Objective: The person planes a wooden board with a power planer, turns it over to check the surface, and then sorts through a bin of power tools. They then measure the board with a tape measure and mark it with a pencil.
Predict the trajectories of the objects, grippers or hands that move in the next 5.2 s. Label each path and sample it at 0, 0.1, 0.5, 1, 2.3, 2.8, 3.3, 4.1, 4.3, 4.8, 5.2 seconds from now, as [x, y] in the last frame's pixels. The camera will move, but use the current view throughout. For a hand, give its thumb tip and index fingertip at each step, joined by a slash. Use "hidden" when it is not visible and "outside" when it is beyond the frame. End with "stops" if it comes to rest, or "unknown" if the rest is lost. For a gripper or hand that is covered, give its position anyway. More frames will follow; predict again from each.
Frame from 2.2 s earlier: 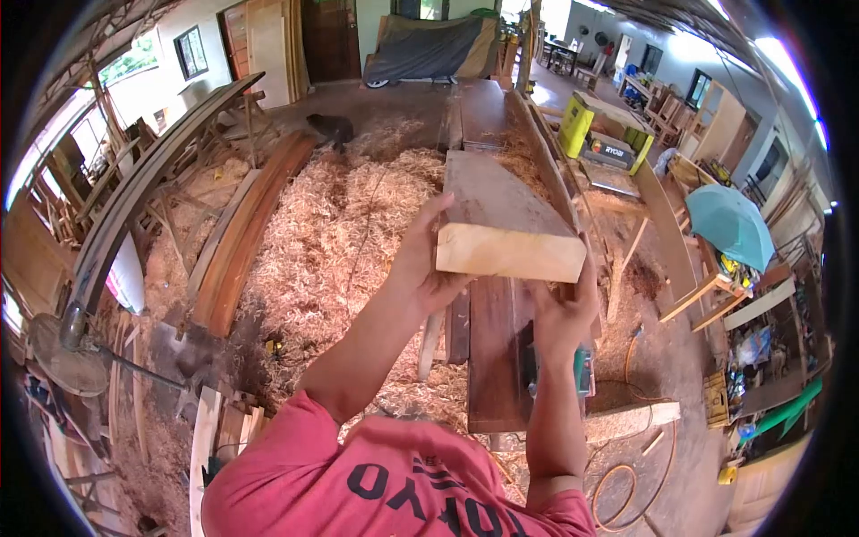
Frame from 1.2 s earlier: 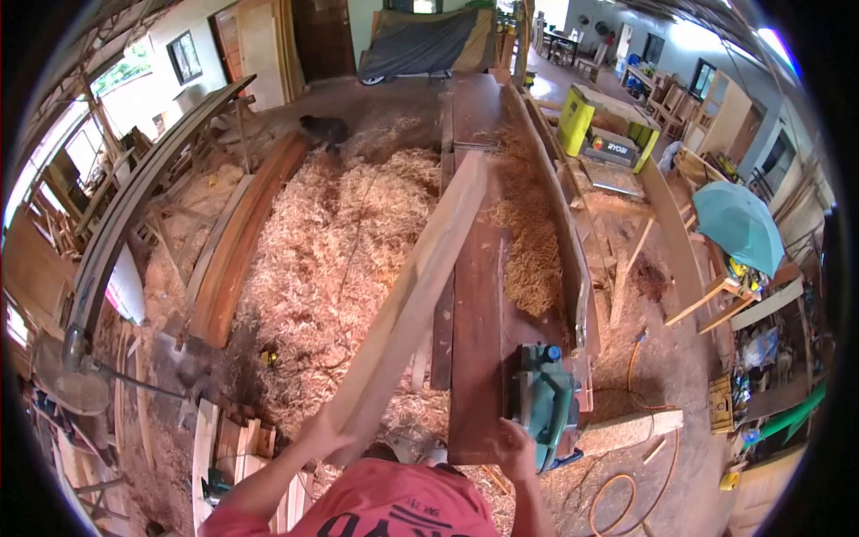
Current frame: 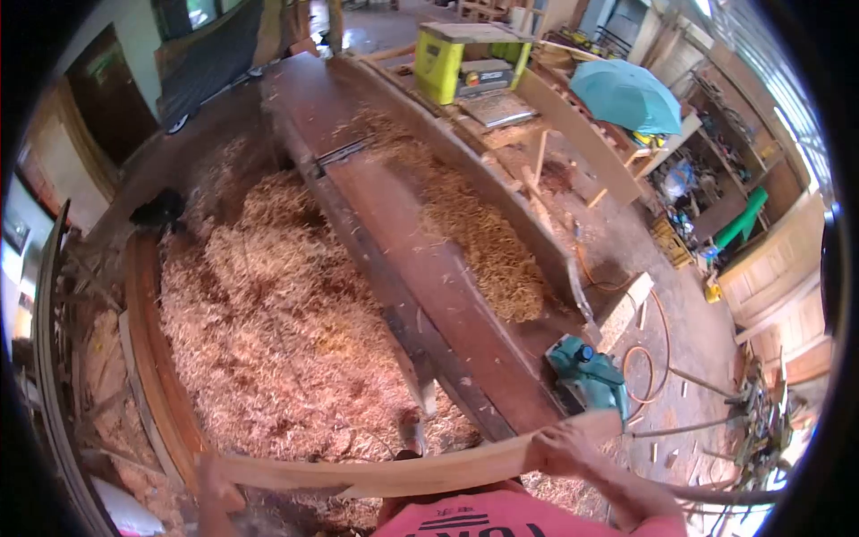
long wooden board: [409, 475] [412, 464] [482, 342] [536, 386] outside outside [593, 505] [542, 398] [564, 417] [572, 430] [518, 368]
teal power planer: [588, 379] [588, 379] [588, 379] [588, 379] [588, 379] [588, 379] [588, 379] [592, 401] [622, 450] [595, 503] [582, 494]
left hand: [236, 460]/[231, 450] [224, 412]/[223, 402] [394, 243]/[405, 225] [559, 462]/[512, 441] outside outside/[619, 534] [571, 527]/[534, 489] [579, 440]/[541, 432] [582, 434]/[574, 412] [626, 505]/[614, 498] [502, 336]/[477, 286]
right hand: [538, 463]/[536, 440] [546, 480]/[550, 456] [555, 476]/[574, 463] [547, 515]/[550, 479] outside/[711, 536] outside/[737, 497] [577, 528]/[601, 511] [620, 409]/[620, 408] [652, 485]/[651, 473] outside/[627, 527] [617, 529]/[619, 517]

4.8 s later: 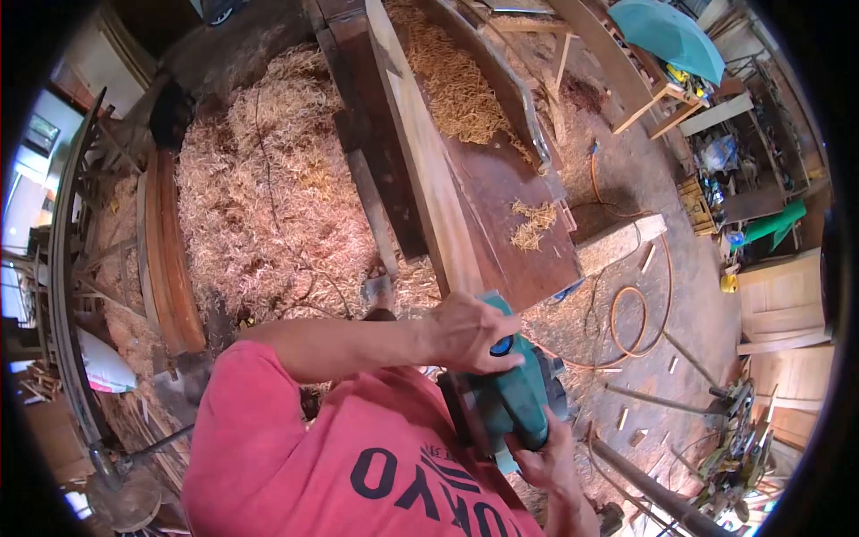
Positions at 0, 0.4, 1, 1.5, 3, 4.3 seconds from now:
long wooden board: [424, 161] [425, 149] [468, 310] [423, 164] [413, 117] [417, 143]
teal power planer: [503, 387] [486, 355] [426, 171] [487, 367] [453, 250] [550, 308]
left hand: [515, 359]/[500, 340] [413, 114]/[398, 70] [406, 87]/[397, 76] [403, 100]/[395, 64] [395, 75]/[389, 57] [476, 278]/[426, 222]
right hand: [507, 435]/[518, 419] [490, 399]/[502, 383] [430, 114]/[431, 145] [511, 413]/[505, 403] [460, 234]/[460, 241] [563, 314]/[568, 310]

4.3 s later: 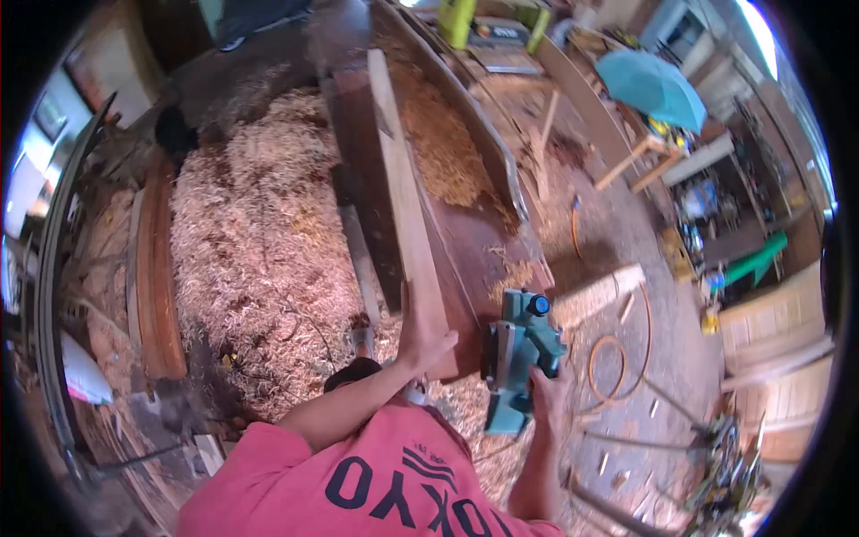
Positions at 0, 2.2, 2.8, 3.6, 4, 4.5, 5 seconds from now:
long wooden board: [407, 208] [362, 222] [410, 213] [387, 117] [403, 161] [410, 184] [398, 167]
teal power planer: [523, 360] [494, 330] [512, 366] [430, 272] [407, 168] [378, 53] [402, 162]
left hand: [453, 332]/[411, 280] [413, 344]/[368, 308] [430, 288]/[402, 260] [424, 128]/[430, 130] [365, 69]/[374, 74] [367, 72]/[383, 78] [369, 75]/[374, 81]
right hand: [534, 364]/[539, 361] [514, 333]/[527, 320] [531, 363]/[535, 352] [426, 318]/[437, 309] [401, 176]/[411, 172] [375, 29]/[379, 41] [390, 150]/[412, 177]

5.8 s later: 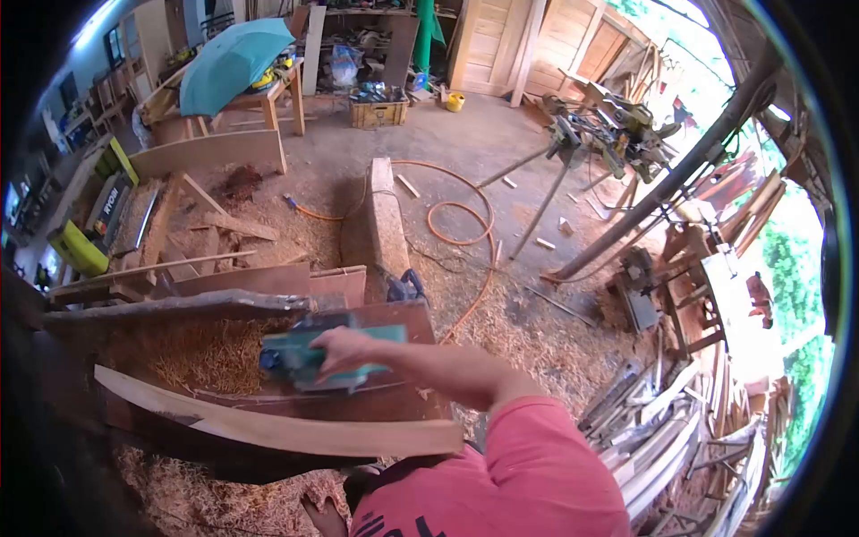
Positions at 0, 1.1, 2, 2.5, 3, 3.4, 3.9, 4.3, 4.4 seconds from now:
long wooden board: [262, 430] [261, 452] outside outside outside outside outside outside outside
teal power planer: [326, 356] [306, 380] [432, 523] stops
left hand: [321, 495]/[302, 489] [414, 472]/[389, 482] outside unknown
right hand: [321, 381]/[311, 349] [314, 371]/[312, 359] outside outside outside outside [476, 527]/outside [468, 486]/outside [468, 474]/outside

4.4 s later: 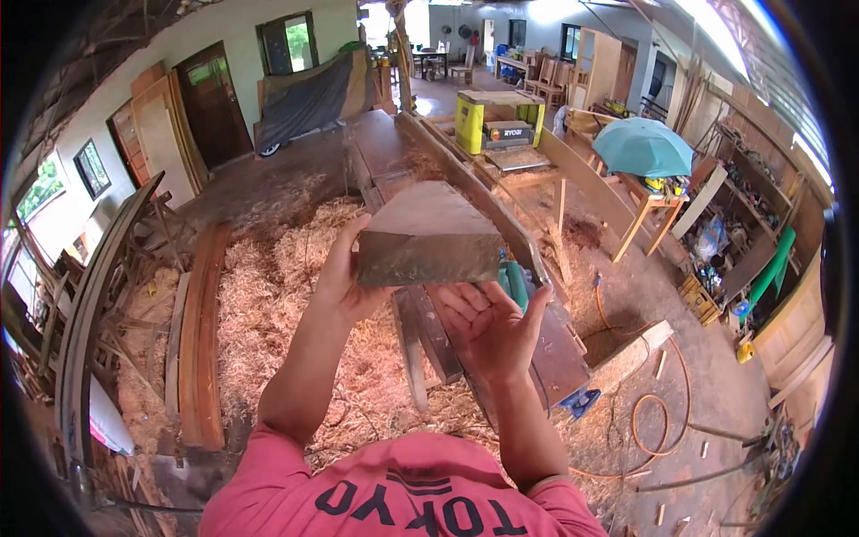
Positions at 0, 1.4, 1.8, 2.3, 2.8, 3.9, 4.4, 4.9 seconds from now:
long wooden board: [429, 217] [437, 222] [428, 237] [385, 227] [371, 223] [394, 201] [394, 202] [397, 194]
left hand: [368, 210]/[400, 220] [376, 241]/[408, 247] [434, 322]/[471, 316] [371, 266]/[408, 256] [353, 230]/[390, 214] [342, 211]/[375, 202] [338, 216]/[375, 203] [325, 206]/[377, 195]
right hand: [551, 289]/[481, 282] [544, 298]/[486, 296] [445, 335]/[480, 290] [438, 325]/[419, 278] [431, 277]/[497, 208] [426, 271]/[471, 215] [426, 270]/[470, 219] [443, 254]/[472, 206]

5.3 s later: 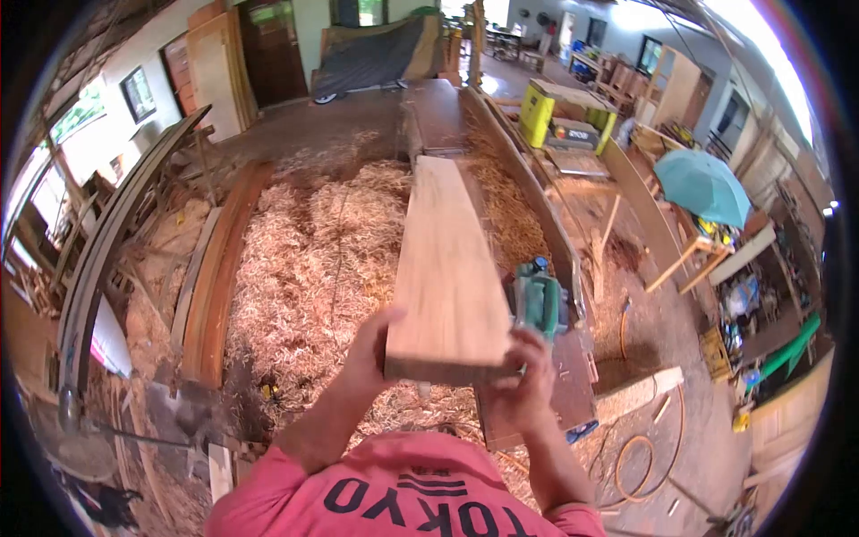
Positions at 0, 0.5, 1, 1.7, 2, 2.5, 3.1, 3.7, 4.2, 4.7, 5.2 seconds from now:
long wooden board: [446, 242] [471, 260] [476, 269] [478, 280] [477, 297] [472, 264] [472, 282] [471, 274] [484, 372] [475, 279] [470, 220]
teal power planer: [537, 302] [537, 302] [536, 310] [531, 360] [501, 388] [477, 284] [496, 310] [486, 263] [468, 259] [492, 332] [459, 186]
left hand: [395, 309]/[424, 307] [490, 406]/[455, 373] [493, 348]/[467, 318] [489, 303]/[473, 276] [465, 286]/[472, 286] [433, 287]/[458, 301] [458, 278]/[458, 267] [461, 289]/[459, 275] [463, 295]/[460, 281] [457, 267]/[456, 257] [452, 224]/[452, 214]
right hand: [478, 380]/[510, 346] [541, 458]/[547, 428] [540, 299]/[550, 288] [542, 459]/[551, 450] [500, 492]/[509, 483] [474, 320]/[485, 309] [506, 397]/[503, 401] [496, 334]/[495, 347] [477, 203]/[474, 225] [516, 453]/[505, 464] [482, 207]/[476, 227]

